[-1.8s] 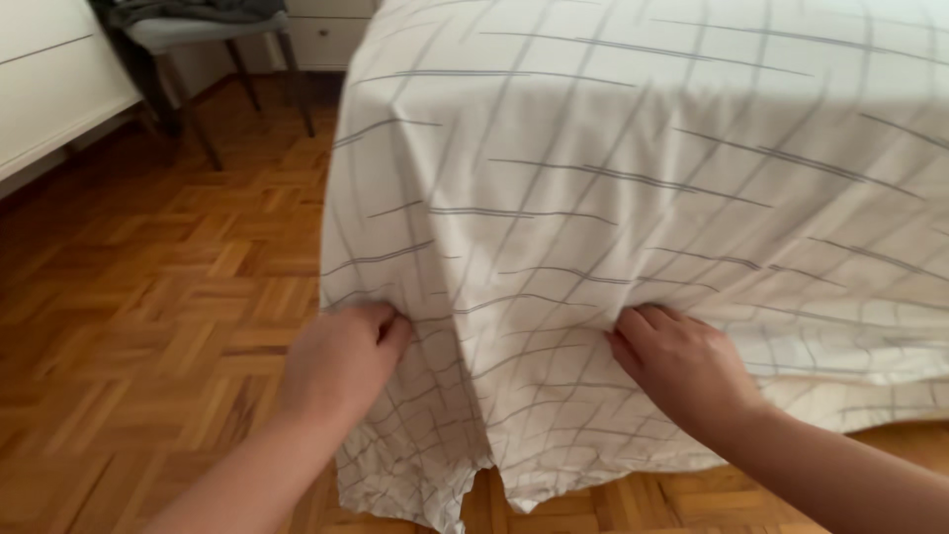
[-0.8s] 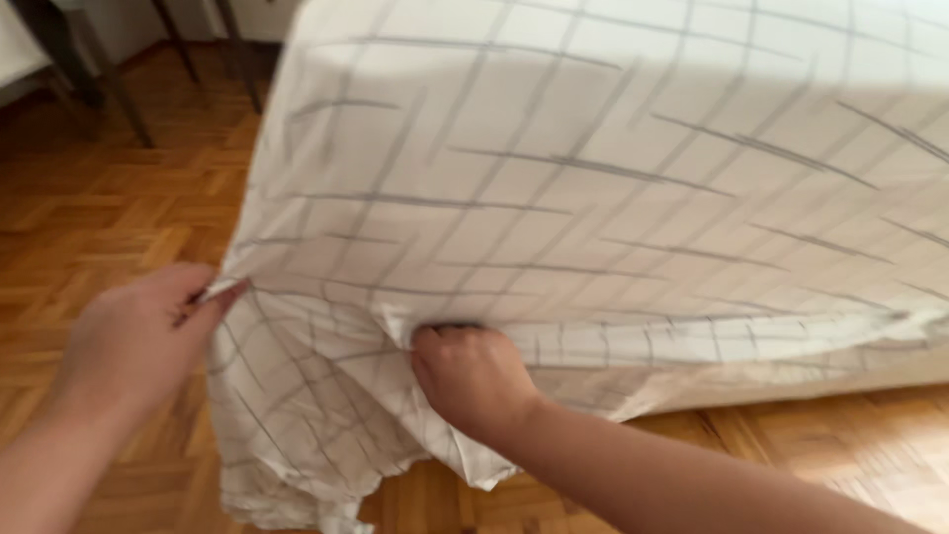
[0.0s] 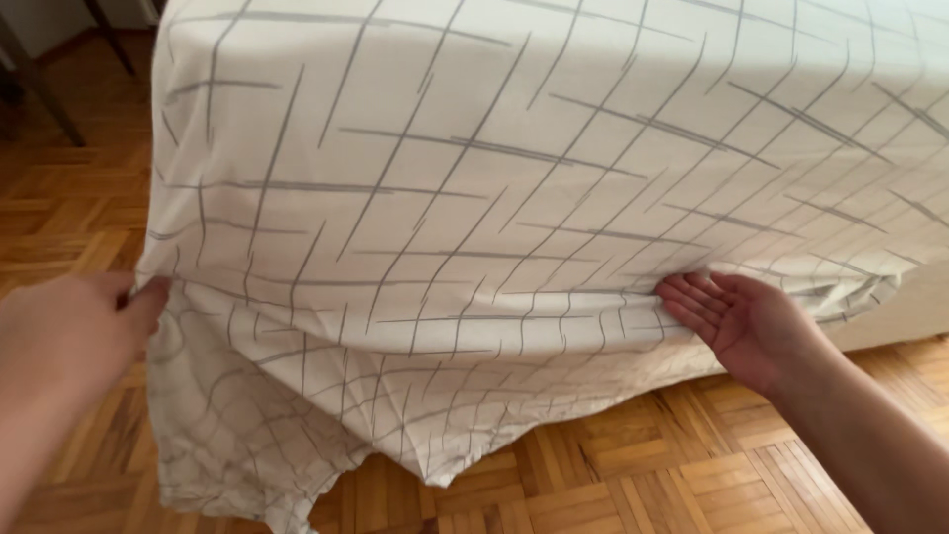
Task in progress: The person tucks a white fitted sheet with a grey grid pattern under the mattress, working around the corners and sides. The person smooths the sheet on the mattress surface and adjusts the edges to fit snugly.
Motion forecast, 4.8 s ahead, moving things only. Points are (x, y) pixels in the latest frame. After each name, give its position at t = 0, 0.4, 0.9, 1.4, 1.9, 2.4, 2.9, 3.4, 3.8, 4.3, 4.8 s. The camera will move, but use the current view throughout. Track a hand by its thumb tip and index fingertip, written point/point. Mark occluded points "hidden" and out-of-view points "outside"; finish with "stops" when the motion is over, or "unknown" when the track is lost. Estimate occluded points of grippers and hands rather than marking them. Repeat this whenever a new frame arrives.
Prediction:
white sheet with grey grid pattern: (504, 200) (501, 198) (500, 187) (507, 180) (512, 190) (515, 191) (536, 190) (562, 172) (545, 168) (560, 175) (571, 182)
left hand: (165, 284)/(142, 318) (438, 339)/(467, 392) (559, 276)/(567, 288) (504, 290)/(529, 284) (513, 310)/(518, 300) (509, 335)/(524, 290) (517, 327)/(525, 289) (551, 321)/(536, 292) (539, 335)/(525, 303) (568, 325)/(547, 304) (736, 351)/(709, 287)
right hand: (720, 274)/(686, 276) (712, 278)/(675, 278) (736, 283)/(695, 284) (785, 238)/(684, 251) (782, 229)/(696, 260) (750, 298)/(755, 279) (725, 274)/(726, 270) (756, 311)/(760, 282) (729, 284)/(728, 275) (769, 289)/(763, 284) (814, 281)/(809, 273)

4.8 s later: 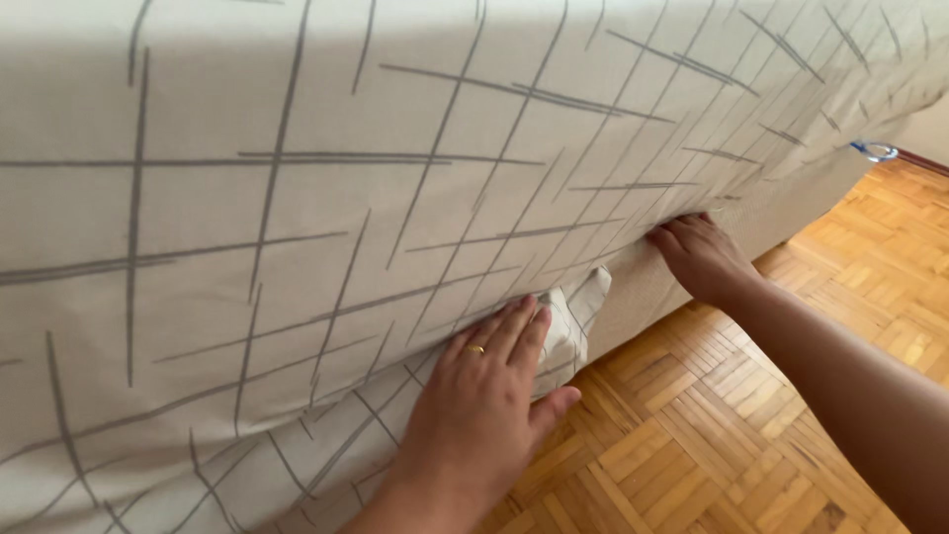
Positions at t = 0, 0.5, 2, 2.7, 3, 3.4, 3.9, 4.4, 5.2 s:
white sheet with grey grid pattern: (371, 208) (323, 225) (223, 326) (238, 300) (186, 325) (168, 315) (115, 340) outside outside
left hand: (577, 394)/(536, 314) (528, 407)/(494, 318) (370, 404)/(383, 377) (392, 403)/(330, 385) (349, 497)/(282, 393) (298, 507)/(210, 404) outside/(78, 521) outside outside
right hand: (662, 244)/(657, 235) (648, 273)/(650, 253) (517, 320)/(507, 303) (401, 348)/(427, 324) (427, 397)/(443, 343) (390, 395)/(407, 342) (369, 467)/(372, 382) outside outside

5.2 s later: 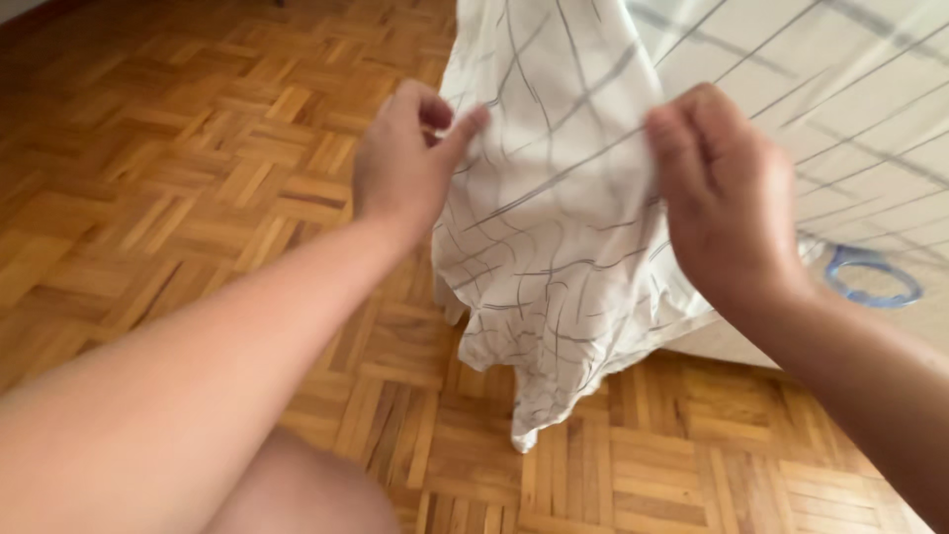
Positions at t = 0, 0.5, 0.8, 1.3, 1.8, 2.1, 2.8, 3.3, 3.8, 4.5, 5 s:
white sheet with grey grid pattern: (623, 163) (623, 157) (624, 144) (671, 106) (698, 98) (693, 110) (689, 142) (661, 164) (664, 151) (667, 121) (654, 132)
left hand: (487, 120)/(450, 116) (381, 111)/(366, 114) (422, 53)/(399, 79) (479, 129)/(445, 137) (459, 120)/(426, 124) (465, 110)/(434, 106) (660, 347)/(655, 376) (613, 230)/(629, 267) (640, 213)/(667, 258) (596, 224)/(600, 206) (580, 267)/(587, 204)
right hand: (648, 129)/(660, 171) (491, 245)/(504, 254) (462, 218)/(474, 221) (581, 208)/(588, 197) (585, 256)/(592, 199) (519, 210)/(556, 177) (583, 244)/(566, 201) (756, 246)/(722, 272) (707, 226)/(678, 233) (640, 241)/(684, 185) (625, 233)/(651, 194)

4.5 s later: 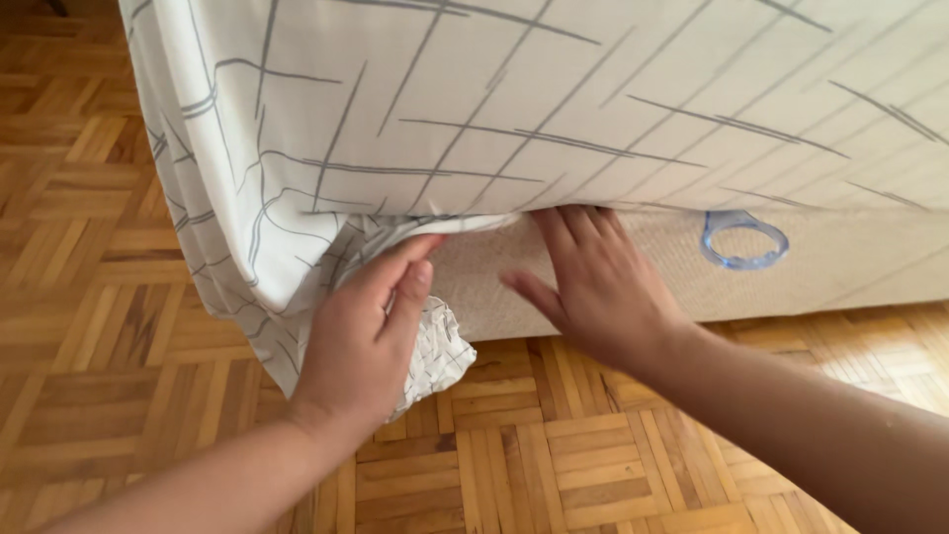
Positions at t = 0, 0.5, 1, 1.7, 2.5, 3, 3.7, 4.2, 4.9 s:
white sheet with grey grid pattern: (489, 119) (478, 135) (447, 142) (428, 130) (469, 102) (493, 75) (497, 57) (562, 62) (620, 50)
left hand: (429, 270)/(439, 236) (428, 322)/(419, 240) (389, 337)/(353, 233) (296, 229)/(276, 202) (227, 112)/(240, 107) (224, 90)/(231, 86) (235, 118)/(275, 176) (249, 135)/(263, 139) (443, 272)/(470, 284)
right hand: (497, 269)/(535, 186) (481, 258)/(503, 202) (384, 307)/(380, 222) (358, 301)/(361, 219) (226, 282)/(284, 171) (147, 193)/(259, 85) (334, 344)/(343, 225) (354, 264)/(381, 201) (744, 260)/(718, 223)

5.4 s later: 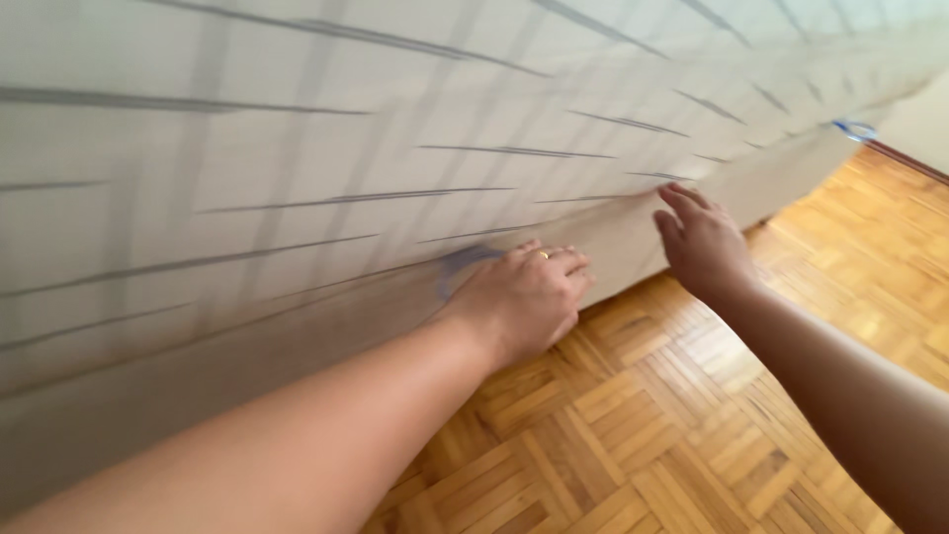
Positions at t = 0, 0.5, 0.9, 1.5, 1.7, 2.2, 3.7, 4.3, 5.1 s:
white sheet with grey grid pattern: (415, 141) (471, 129) (487, 133) (471, 123) (461, 126) (447, 137) (431, 123) (407, 96) (388, 50)
left hand: (568, 306)/(576, 280) (621, 269)/(618, 190) (640, 228)/(593, 213) (652, 205)/(601, 216) (661, 192)/(609, 195) (615, 231)/(622, 185) (557, 203)/(572, 209) (583, 198)/(594, 218) outside
right hand: (659, 210)/(662, 184) (644, 188)/(640, 182) (647, 181)/(645, 174) (626, 161)/(622, 163) (615, 151)/(610, 151) (656, 171)/(659, 150) (689, 166)/(675, 169) (682, 160)/(661, 186) outside

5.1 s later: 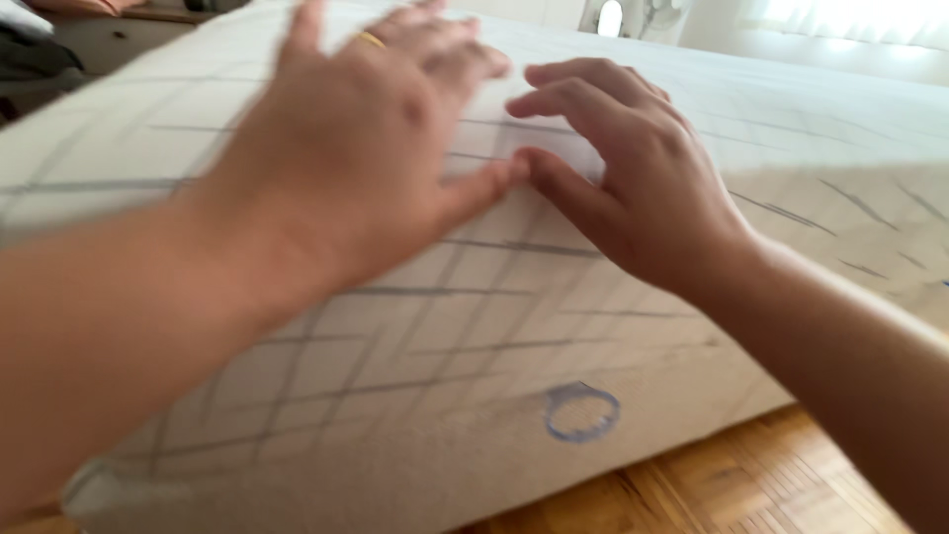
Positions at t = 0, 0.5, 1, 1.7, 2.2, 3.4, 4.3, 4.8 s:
left hand: (529, 167)/(488, 56) (278, 117)/(276, 63) (344, 135)/(320, 75) (272, 213)/(302, 149) outside outside outside outside
right hand: (521, 158)/(526, 115) (309, 162)/(290, 39) (359, 134)/(343, 67) (308, 177)/(333, 142) outside outside outside (258, 6)/(302, 16)

